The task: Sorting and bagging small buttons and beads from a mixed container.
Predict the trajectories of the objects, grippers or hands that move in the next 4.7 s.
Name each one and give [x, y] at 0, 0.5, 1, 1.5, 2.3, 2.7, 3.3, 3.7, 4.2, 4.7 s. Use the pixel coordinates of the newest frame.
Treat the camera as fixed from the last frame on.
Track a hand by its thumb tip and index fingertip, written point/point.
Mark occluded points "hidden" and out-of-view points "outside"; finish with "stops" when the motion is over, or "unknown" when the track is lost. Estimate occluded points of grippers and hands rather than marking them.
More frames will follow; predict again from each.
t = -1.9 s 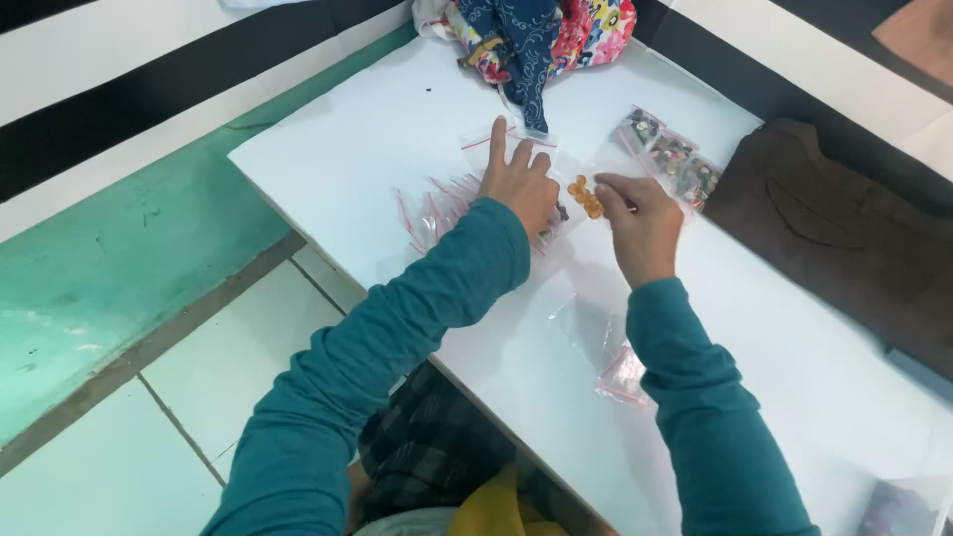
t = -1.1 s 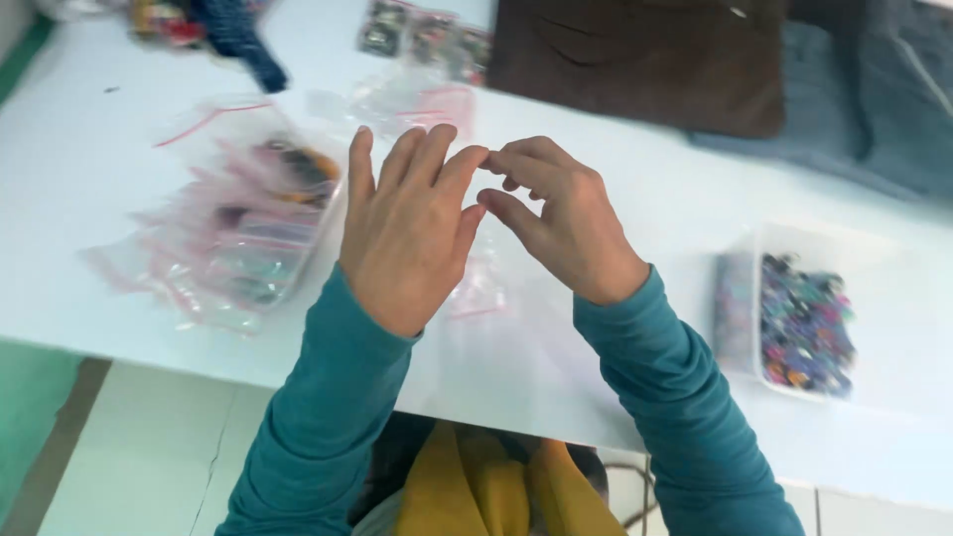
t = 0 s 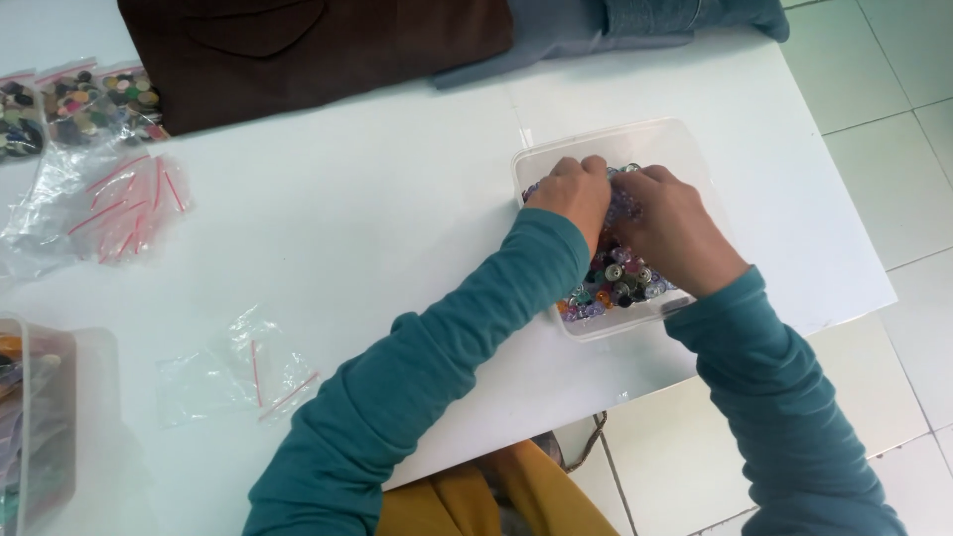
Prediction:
dark bronze button: hidden hidden hidden hidden hidden hidden hidden [584, 206] [395, 284] [382, 269]
left hand: [583, 214]/[580, 176] [567, 235]/[559, 214] [579, 251]/[613, 221] [572, 205]/[592, 222] [569, 204]/[574, 219] [573, 206]/[575, 217] [568, 248]/[571, 257] [561, 245]/[561, 229] [360, 290]/[354, 289] [336, 273]/[329, 263]
right hand: [618, 224]/[607, 182] [656, 254]/[621, 204] [632, 265]/[608, 218] [665, 234]/[639, 222] [615, 225]/[601, 212] [606, 228]/[601, 216] [608, 208]/[610, 199] [592, 210]/[595, 201] [402, 287]/[394, 286] [391, 279]/[384, 268]

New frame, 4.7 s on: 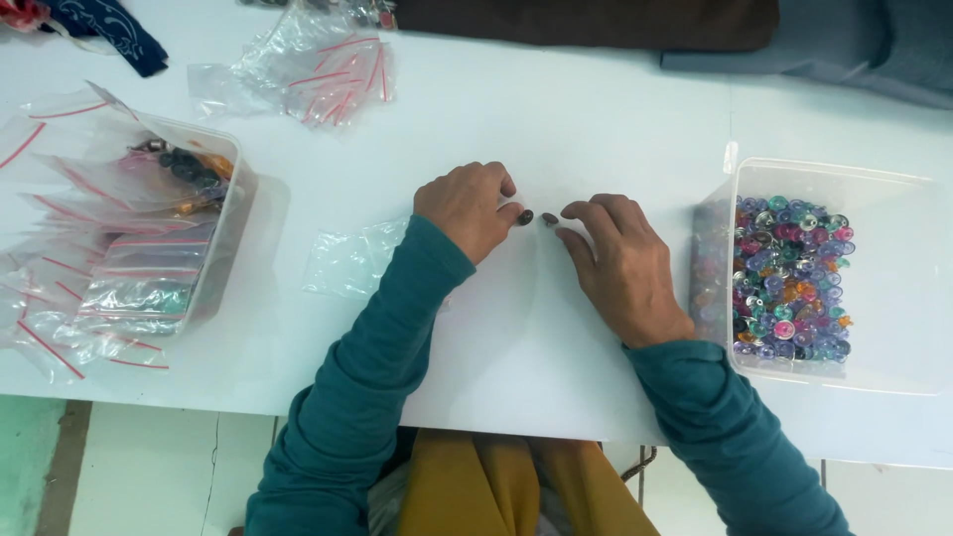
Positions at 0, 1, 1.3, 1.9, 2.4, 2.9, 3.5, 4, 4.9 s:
dark bronze button: hidden hidden hidden hidden hidden [788, 291] [555, 244] [548, 244] [545, 245]
left hand: [510, 205]/[503, 194] [783, 264]/[794, 266] [775, 239]/[805, 227] [757, 220]/[755, 237] [767, 240]/[767, 254] [769, 252]/[752, 252] [517, 246]/[513, 243] [518, 239]/[514, 227] [750, 314]/[749, 299]
right hand: [569, 230]/[570, 215] [804, 321]/[802, 297] [809, 319]/[807, 297] [816, 312]/[818, 295] [815, 305]/[820, 290] [808, 297]/[805, 287] [567, 246]/[565, 236] [559, 247]/[562, 233] [795, 333]/[794, 323]

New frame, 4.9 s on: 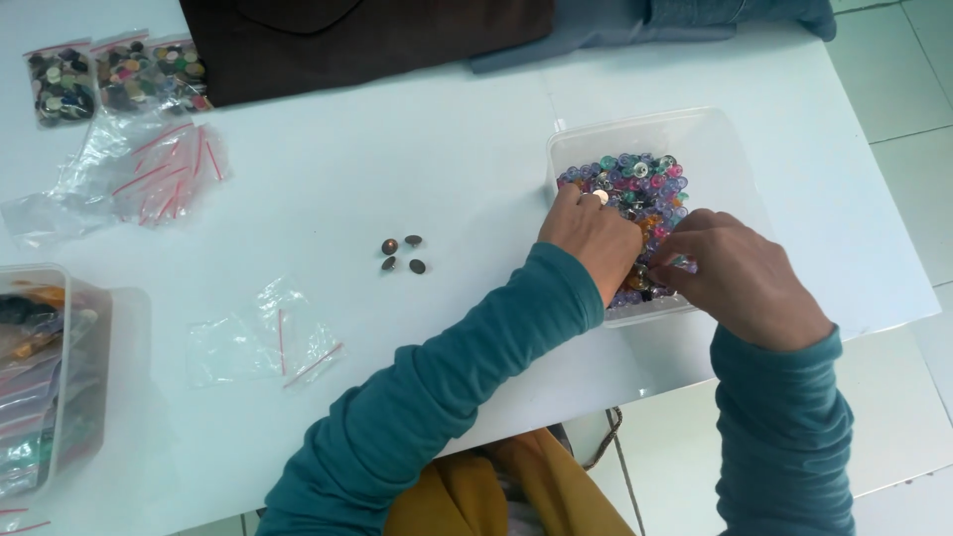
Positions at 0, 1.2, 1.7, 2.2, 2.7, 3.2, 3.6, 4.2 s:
dark bronze button: hidden [655, 202] [662, 195] [692, 173] [706, 171] [693, 175] stops
left hand: [616, 270]/[613, 256] [641, 247]/[631, 261] [649, 231]/[660, 209] [641, 179]/[639, 188] [603, 218]/[609, 222] [599, 264]/[612, 267] [635, 233]/[628, 246] [645, 237]/[641, 220]
right hand: [657, 274]/[656, 265] [666, 206]/[676, 201] [672, 198]/[681, 194] [697, 178]/[704, 180] [709, 174]/[716, 176] [697, 178]/[705, 179] stops

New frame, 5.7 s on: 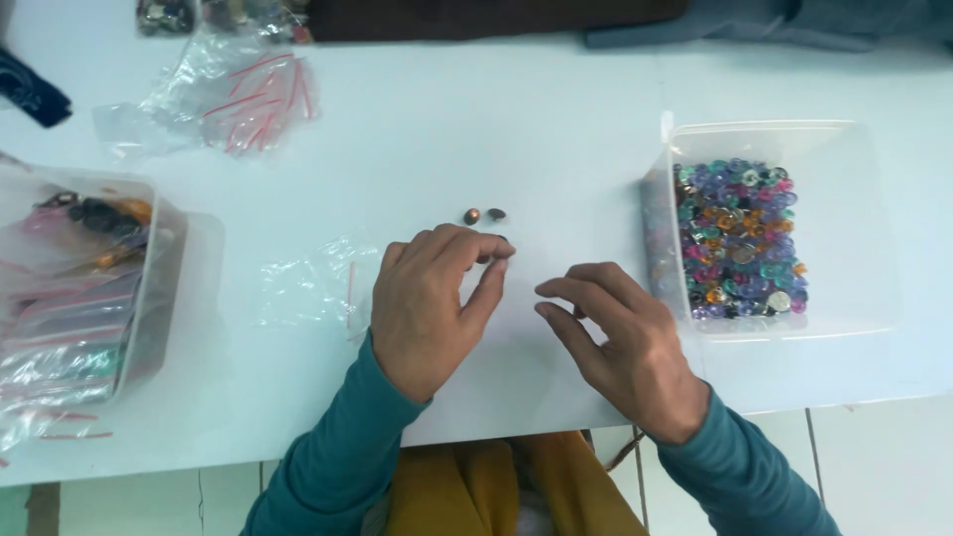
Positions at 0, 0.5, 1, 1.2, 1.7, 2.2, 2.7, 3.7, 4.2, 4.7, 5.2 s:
dark bronze button: hidden hidden hidden hidden hidden [733, 219] [725, 205] [732, 222] [661, 240] [463, 300] [469, 301]
dark bronze button: hidden hidden hidden hidden hidden hidden hidden hidden [700, 227] [506, 286] [492, 286]
left hand: [502, 270]/[509, 252] [710, 258]/[710, 251] [670, 230]/[679, 246] [660, 228]/[670, 240] [676, 230]/[680, 237] [727, 229]/[718, 220] [717, 217]/[718, 207] [726, 227]/[722, 219] [659, 252]/[646, 233] [459, 305]/[455, 294] [465, 298]/[465, 277]
right hand: [547, 305]/[537, 290] [725, 279]/[723, 261] [746, 249]/[730, 249] [776, 272]/[753, 263] [734, 249]/[726, 237] [758, 224]/[751, 219] [735, 234]/[728, 213] [713, 268]/[706, 247] [704, 246]/[721, 233] [516, 292]/[513, 281] [509, 294]/[504, 282]

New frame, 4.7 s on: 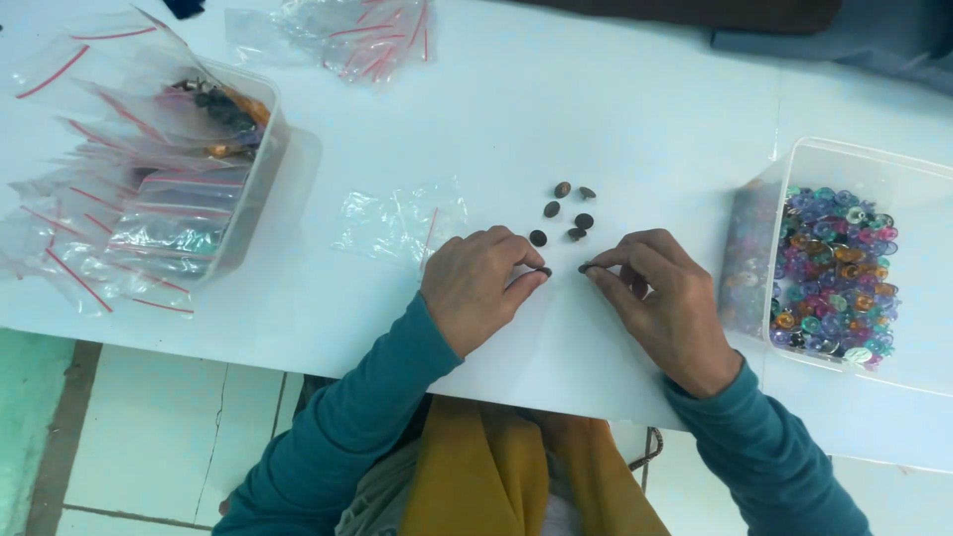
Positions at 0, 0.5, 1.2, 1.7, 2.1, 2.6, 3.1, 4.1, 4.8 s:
dark bronze button: [585, 268] [566, 265] stops
left hand: [536, 276]/[533, 265] [548, 269]/[550, 249] [803, 241]/[798, 244] [777, 231]/[777, 242] [779, 225]/[776, 239] [775, 229]/[777, 240] [789, 222]/[774, 241] [859, 214]/[854, 211] [860, 215]/[865, 210]
right hand: [598, 274]/[599, 263] [594, 275]/[591, 262] [878, 260]/[865, 232] [865, 335]/[836, 316] [870, 265]/[844, 240] [872, 332]/[838, 310] [872, 243]/[833, 214] [868, 254]/[846, 248] [861, 234]/[854, 229]

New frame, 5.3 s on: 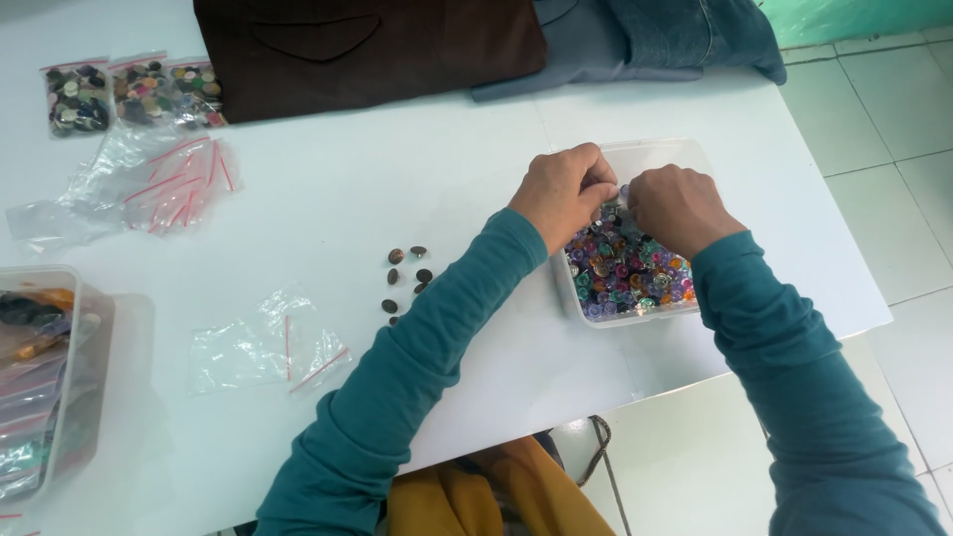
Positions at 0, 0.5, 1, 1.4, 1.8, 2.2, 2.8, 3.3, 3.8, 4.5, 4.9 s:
dark bronze button: hidden hidden hidden hidden hidden [465, 288] [380, 354] [366, 347] [320, 338] [303, 362] [292, 377]
dark bronze button: hidden hidden hidden [630, 205] [613, 211] [484, 278] hidden hidden [407, 341] [357, 358] [315, 372]
empty clear zip bag with red seal: [308, 342] [308, 342] [308, 342] [308, 342] [308, 342] [308, 342] [308, 342] [308, 342] [308, 342] [290, 326] [303, 277]
left hand: [612, 187]/[611, 185] [593, 197]/[612, 193] [589, 201]/[605, 198] [600, 208]/[613, 204] [594, 206]/[607, 203] [469, 276]/[479, 270] [387, 351]/[392, 343] [373, 347]/[380, 331] [330, 339]/[331, 322] [183, 353]/[165, 322] [268, 324]/[237, 263]
right hand: [644, 208]/[638, 202] [647, 201]/[631, 195] [634, 199]/[617, 192] [646, 206]/[630, 187] [629, 214]/[610, 199] [496, 277]/[488, 254] [425, 347]/[406, 347] [423, 349]/[408, 339] [428, 335]/[412, 328] [300, 358]/[289, 353] [290, 296]/[288, 295]

